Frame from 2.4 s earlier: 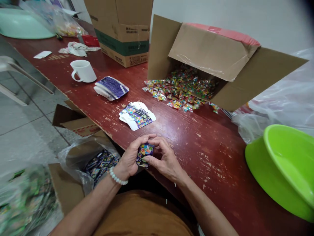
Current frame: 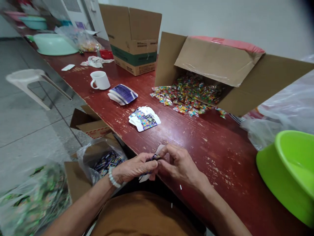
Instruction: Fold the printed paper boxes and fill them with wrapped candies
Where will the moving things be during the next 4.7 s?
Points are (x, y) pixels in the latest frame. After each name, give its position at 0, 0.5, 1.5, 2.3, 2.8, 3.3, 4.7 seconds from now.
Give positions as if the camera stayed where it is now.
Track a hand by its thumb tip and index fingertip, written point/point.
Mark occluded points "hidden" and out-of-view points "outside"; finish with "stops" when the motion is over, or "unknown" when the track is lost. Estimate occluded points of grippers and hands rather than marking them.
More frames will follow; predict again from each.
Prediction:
purple printed paper box: (154, 162) (154, 157) (157, 160) (156, 156) (155, 141) (138, 145) (155, 158)
wrapped colorful candy: hidden hidden hidden (177, 108) (177, 108) (180, 119) (157, 148)
left hand: (159, 162)/(158, 174) (165, 158)/(161, 160) (160, 149)/(159, 146) (154, 140)/(165, 150) (159, 138)/(158, 136) (142, 144)/(137, 143) (162, 160)/(164, 149)
right hand: (160, 160)/(161, 161) (160, 150)/(160, 149) (162, 148)/(163, 147) (161, 144)/(161, 146) (176, 116)/(175, 111) (180, 119)/(177, 120) (160, 146)/(157, 148)

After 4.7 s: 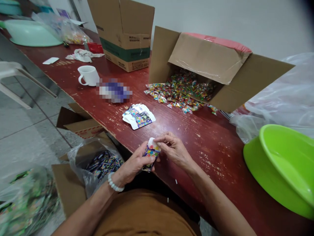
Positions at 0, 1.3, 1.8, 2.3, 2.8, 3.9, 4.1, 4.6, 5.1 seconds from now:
purple printed paper box: (151, 155) (143, 159) hidden hidden hidden hidden hidden hidden hidden
purple printed paper box: (143, 119) (143, 119) (143, 119) (142, 118) (144, 143) (152, 151) (152, 153) (147, 153) (147, 150)
left hand: (157, 157)/(160, 146) (148, 141)/(156, 141) (113, 135)/(110, 126) (138, 126)/(136, 117) (147, 147)/(157, 147) (154, 145)/(152, 138) (154, 143)/(153, 143) (146, 134)/(157, 141) (148, 132)/(156, 136)
right hand: (155, 143)/(153, 145) (148, 154)/(145, 151) (150, 120)/(155, 115) (151, 119)/(154, 118) (152, 125)/(152, 126) (158, 138)/(158, 140) (156, 140)/(158, 138) (152, 140)/(150, 143) (153, 141)/(151, 143)

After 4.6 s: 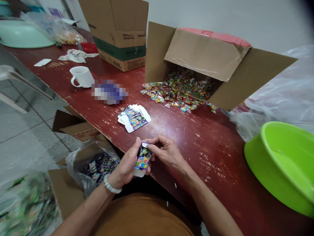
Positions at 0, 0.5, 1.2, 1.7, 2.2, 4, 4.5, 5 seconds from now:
purple printed paper box: (143, 159) (143, 155) (132, 144) (137, 148) (140, 154) hidden hidden hidden
purple printed paper box: (137, 120) (137, 120) (137, 120) (137, 120) (137, 120) (137, 120) (136, 120) (137, 149)
wrapped colorful candy: hidden hidden (168, 104) (145, 134) hidden hidden hidden hidden
left hand: (142, 138)/(154, 144) (144, 136)/(154, 139) (134, 144)/(133, 136) (142, 148)/(143, 141) (144, 146)/(148, 143) (91, 148)/(95, 148) (133, 125)/(131, 117) (139, 150)/(152, 150)
right hand: (149, 145)/(147, 147) (149, 146)/(147, 148) (168, 107)/(164, 106) (147, 130)/(148, 127) unknown

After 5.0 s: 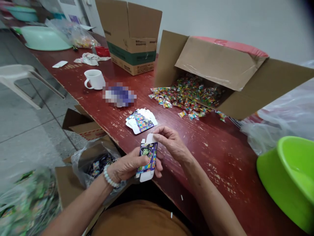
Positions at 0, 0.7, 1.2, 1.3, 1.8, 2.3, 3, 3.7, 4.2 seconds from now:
purple printed paper box: (147, 157) (156, 152) (154, 164) (155, 165) (149, 164) (150, 162) (146, 143) (146, 151) (157, 171)
wrapped colorful candy: (182, 114) (182, 114) (182, 114) (182, 114) (182, 114) (182, 114) (180, 114) (163, 146) (166, 144)
left hand: (150, 159)/(161, 158) (158, 157)/(154, 145) (155, 154)/(154, 150) (156, 154)/(154, 151) (152, 146)/(159, 148) (152, 144)/(160, 149) (153, 137)/(150, 135) (149, 151)/(142, 143) (165, 172)/(166, 161)
right hand: (154, 136)/(154, 136) (159, 148)/(157, 148) (160, 149)/(162, 152) (160, 149)/(162, 146) (157, 153)/(154, 156) (156, 149)/(154, 150) (180, 115)/(178, 114) (164, 142)/(165, 137) (167, 143)/(170, 141)

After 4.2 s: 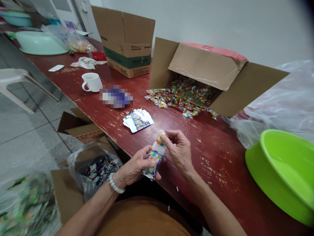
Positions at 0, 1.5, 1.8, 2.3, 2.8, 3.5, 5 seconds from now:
purple printed paper box: (153, 163) (145, 157) (127, 151) hidden hidden hidden hidden
purple printed paper box: (141, 122) (141, 122) (141, 122) (142, 122) (149, 131) (144, 159) (149, 168)
left hand: (160, 162)/(161, 154) (149, 141)/(156, 141) (127, 144)/(133, 142) (136, 130)/(133, 120) (146, 135)/(145, 131) (154, 162)/(155, 162) (148, 144)/(159, 148)
right hand: (161, 137)/(164, 136) (152, 149)/(150, 151) (149, 156)/(146, 147) (145, 125)/(153, 120) (155, 126)/(159, 124) (150, 152)/(149, 140) (155, 153)/(153, 156)

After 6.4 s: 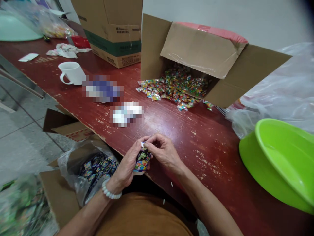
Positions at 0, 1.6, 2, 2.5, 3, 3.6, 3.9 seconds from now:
purple printed paper box: (142, 160) hidden (146, 143) (147, 156) (146, 159) (144, 163) (141, 164)
handful of wrapped candies: hidden (165, 114) (162, 127) stops
wrapped colorful candy: hidden hidden (167, 118) (154, 141) hidden hidden hidden
right hand: (144, 144)/(148, 147) (167, 116)/(166, 113) (168, 118)/(168, 118) (157, 142)/(156, 135) (155, 151)/(152, 151) (149, 150)/(149, 145) (151, 153)/(147, 154)

